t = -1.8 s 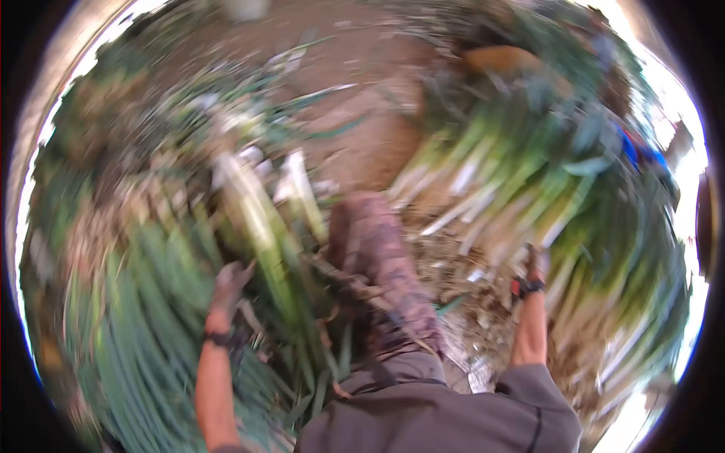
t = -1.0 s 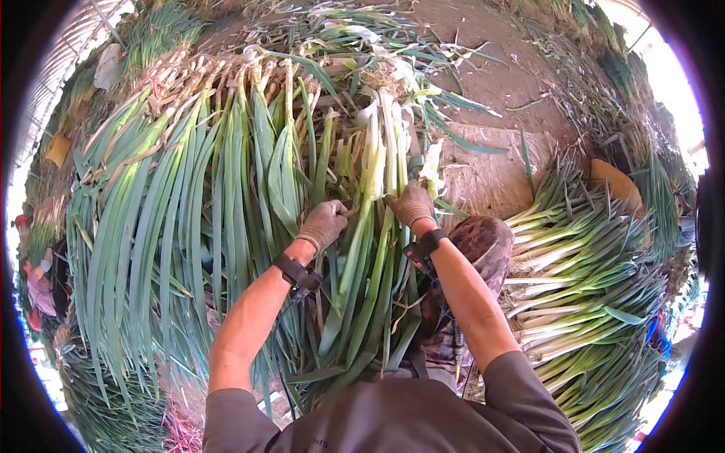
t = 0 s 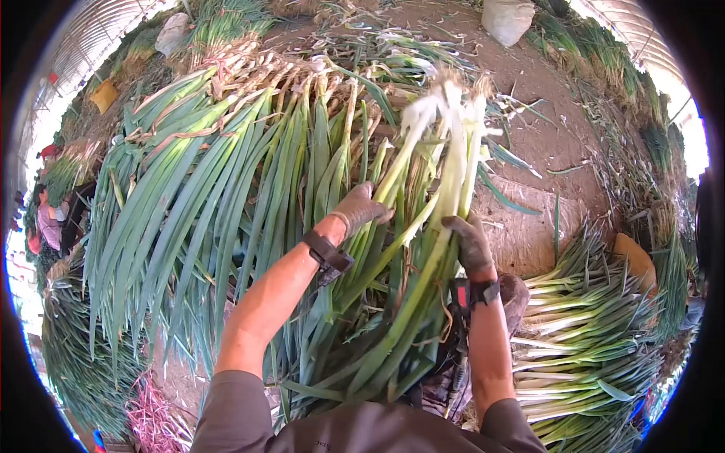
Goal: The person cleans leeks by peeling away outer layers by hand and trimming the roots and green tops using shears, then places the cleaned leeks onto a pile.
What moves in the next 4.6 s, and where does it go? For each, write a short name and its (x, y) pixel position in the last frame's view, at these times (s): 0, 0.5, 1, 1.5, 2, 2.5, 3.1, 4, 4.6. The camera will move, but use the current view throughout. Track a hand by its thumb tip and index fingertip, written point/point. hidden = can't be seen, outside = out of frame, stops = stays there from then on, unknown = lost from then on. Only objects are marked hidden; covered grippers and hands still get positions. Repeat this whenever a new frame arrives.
bunch of white-stemmed leeks: (421, 221) (420, 226) (428, 216) (451, 205) (456, 178) (428, 197) (491, 257) (479, 218) (468, 223)
peeled outer leek leaves: hidden hidden hidden hidden (383, 182) (317, 149) (264, 125) outside hidden
left hand: (389, 211)/(384, 199) (401, 214)/(396, 201) (439, 242)/(424, 222) (449, 250)/(427, 202) (443, 103)/(444, 83) (294, 12)/(287, 2) (200, 20)/(199, 26) (474, 82)/(477, 75) (431, 87)/(404, 51)
right hand: (447, 221)/(441, 211) (445, 222)/(437, 209) (449, 199)/(444, 195) (441, 204)/(455, 177) (442, 237)/(457, 175) (400, 261)/(430, 185) (470, 329)/(498, 272) (465, 257)/(501, 213) (454, 264)/(486, 214)

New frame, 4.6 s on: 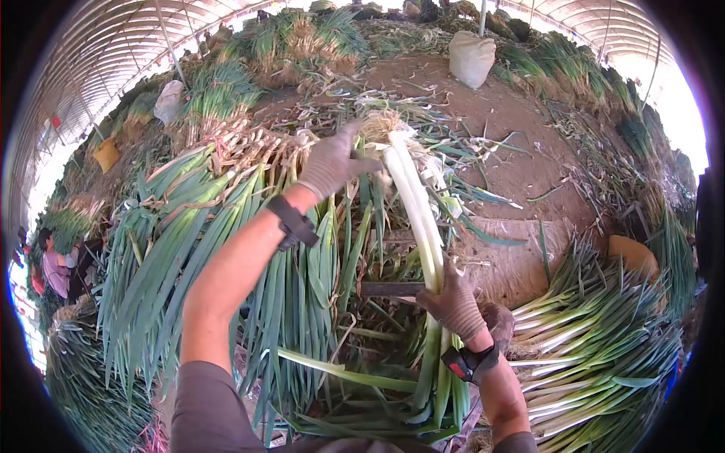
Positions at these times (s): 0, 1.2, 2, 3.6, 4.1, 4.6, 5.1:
bunch of white-stemmed leeks: (431, 260) (430, 264) (425, 255) (611, 419) hidden hidden hidden
single trimmed leek: hidden hidden hidden (461, 303) (461, 303) (461, 303) (443, 288)
left hand: (379, 157)/(359, 130) (399, 181)/(382, 155) (371, 238)/(356, 198) (399, 264)/(391, 219) (419, 326)/(415, 311) (415, 364)/(410, 354) (404, 358)/(400, 356)
right hand: (419, 295)/(444, 250) (425, 301)/(418, 277) (411, 268)/(417, 246) (579, 430)/(581, 433) (563, 432)/(563, 436) (468, 322)/(470, 322) (424, 316)/(427, 313)

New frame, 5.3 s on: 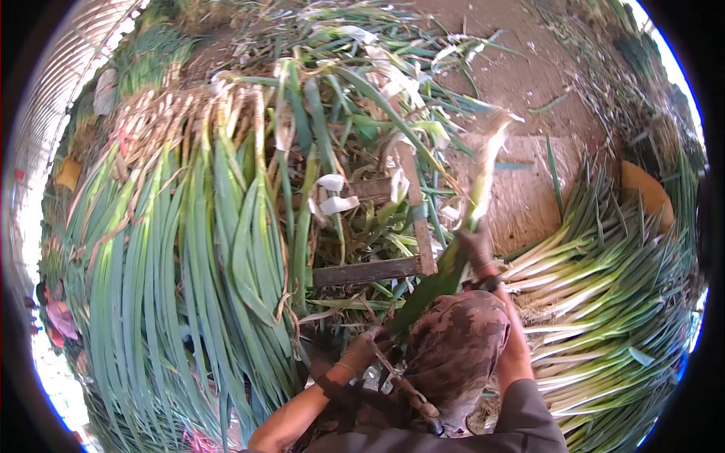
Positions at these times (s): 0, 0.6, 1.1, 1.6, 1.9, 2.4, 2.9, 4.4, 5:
single trimmed leek: (470, 221) (192, 371) (255, 338) (283, 369) (303, 371) (364, 380) (615, 287) hidden hidden
trimming tool with hose: (408, 393) (408, 393) (408, 393) hidden hidden hidden hidden (439, 398) (427, 359)
loose green leek leaf: (304, 215) (304, 215) (304, 215) (304, 215) (304, 215) hidden hidden (305, 188) (399, 254)
left hand: (391, 344)/(388, 334) (247, 352)/(212, 325) (326, 350)/(310, 340) (330, 357)/(338, 352) (319, 324)/(327, 319) (324, 390)/(287, 362) (339, 402)/(334, 393) (338, 233)/(278, 203) (416, 214)/(401, 190)
right hand: (459, 229)/(461, 224) (360, 203)/(325, 182) (341, 296)/(346, 276) (343, 269)/(345, 275) (341, 287)/(334, 304) (372, 263)/(362, 264) (625, 189)/(599, 211) (448, 377)/(486, 340) (425, 354)/(438, 326)

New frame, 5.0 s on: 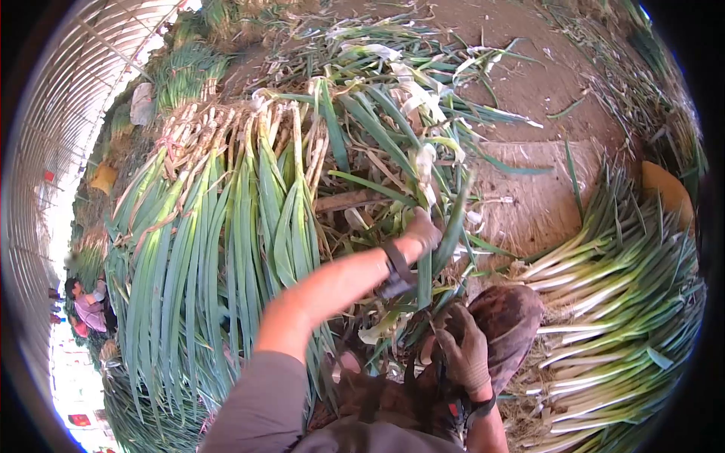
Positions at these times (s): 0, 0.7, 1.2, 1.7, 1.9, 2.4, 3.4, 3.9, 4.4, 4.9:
trimming tool with hose: (444, 345) (451, 365) (444, 362) (440, 363) (440, 367) (442, 362) (431, 364) (429, 365) (425, 361) (417, 367)
handful of leek scraps: hidden (390, 297) (383, 310) (407, 307) (424, 312) (412, 306) hidden hidden hidden hidden
red tie strip: hidden hidden hidden hidden hidden hidden hidden (334, 315) (369, 295) (349, 353)
left hand: (437, 213)/(423, 193) (415, 319)/(399, 291) (366, 261)/(335, 249) (397, 306)/(376, 273) (416, 330)/(402, 301) (399, 306)/(397, 298) (333, 211)/(335, 209) (347, 318)/(341, 302) (410, 292)/(412, 289) (415, 373)/(412, 370)
right hand: (440, 334)/(454, 310) (437, 367)/(450, 331) (430, 363)/(437, 336) (427, 354)/(432, 332) (429, 360)/(434, 338) (427, 360)/(430, 337) (422, 382)/(422, 360) (428, 375)/(425, 351) (420, 370)/(416, 345) (407, 399)/(397, 378)

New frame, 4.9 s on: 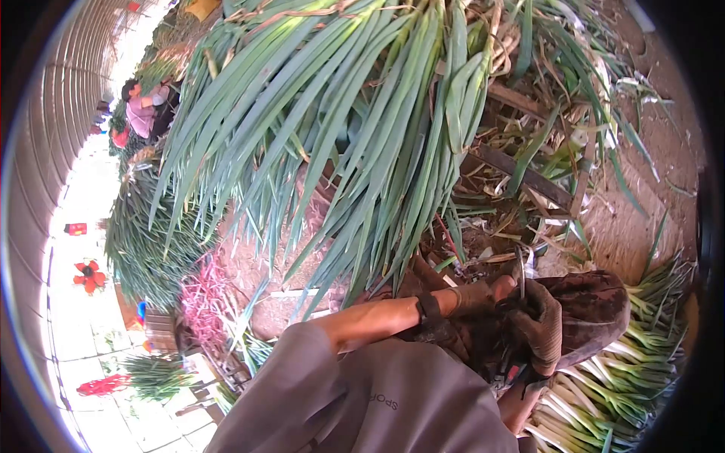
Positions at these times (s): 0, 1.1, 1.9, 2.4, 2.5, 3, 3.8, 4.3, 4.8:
trimming tool with hose: (521, 289) (488, 285) (470, 279) (485, 170) (463, 161) (497, 202) (540, 190) (507, 241) (512, 218)
red tie strip: (451, 240) (308, 303) hidden hidden hidden hidden hidden hidden hidden
single slender leek: hidden hidden hidden (475, 72) (475, 72) (489, 70) (525, 117) (516, 155) (513, 151)
left hand: (500, 296)/(494, 292) (283, 299)/(294, 298) (261, 274)/(240, 268) (382, 257)/(376, 201) (432, 232)/(419, 166) (485, 150)/(488, 123) (493, 170)/(504, 130) (498, 192)/(499, 164) (491, 190)/(492, 155)
right hand: (515, 315)/(514, 288) (458, 268)/(464, 244) (457, 292)/(462, 266) (467, 134)/(485, 142) (444, 158)/(463, 158) (481, 235)/(507, 214) (527, 230)/(552, 203) (492, 279)/(514, 260) (502, 247)/(518, 233)

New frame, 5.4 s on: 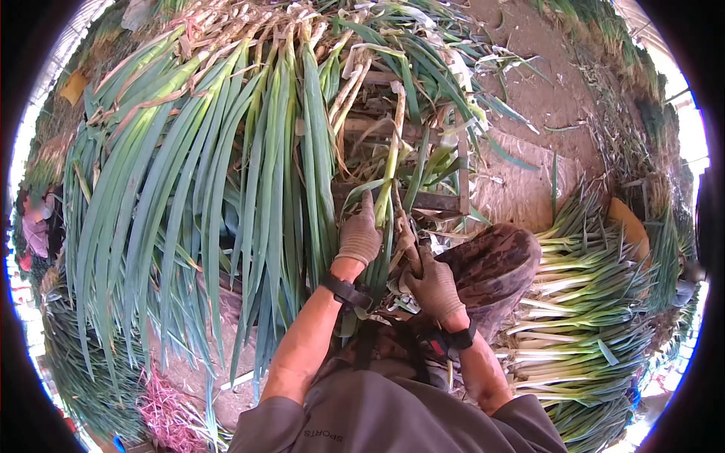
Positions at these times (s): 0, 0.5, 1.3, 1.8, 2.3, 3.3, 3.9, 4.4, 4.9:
trimming tool with hose: (408, 243) (406, 224) (407, 152) (418, 144) (397, 177) (359, 194) (348, 154) (335, 98) (376, 201)
single slender leek: (385, 190) (381, 188) (384, 183) (432, 154) stops
leafy unpeeled leeks: hidden hidden (313, 111) (313, 111) (310, 101) (324, 171) (325, 169) (319, 156) (374, 177)
left hand: (379, 229)/(363, 190) (375, 227)/(356, 186) (379, 228)/(373, 202) (409, 209)/(408, 186) (315, 108)/(300, 91) (334, 246)/(306, 202) (321, 243)/(300, 199) (312, 245)/(299, 204) (390, 273)/(389, 239)
right hand: (410, 274)/(418, 252) (402, 251)/(413, 237) (406, 174)/(416, 171) (413, 180)/(416, 166) (395, 219)/(394, 201) (369, 227)/(375, 204) (353, 171)/(360, 161) (330, 119)/(335, 106) (381, 234)/(384, 214)

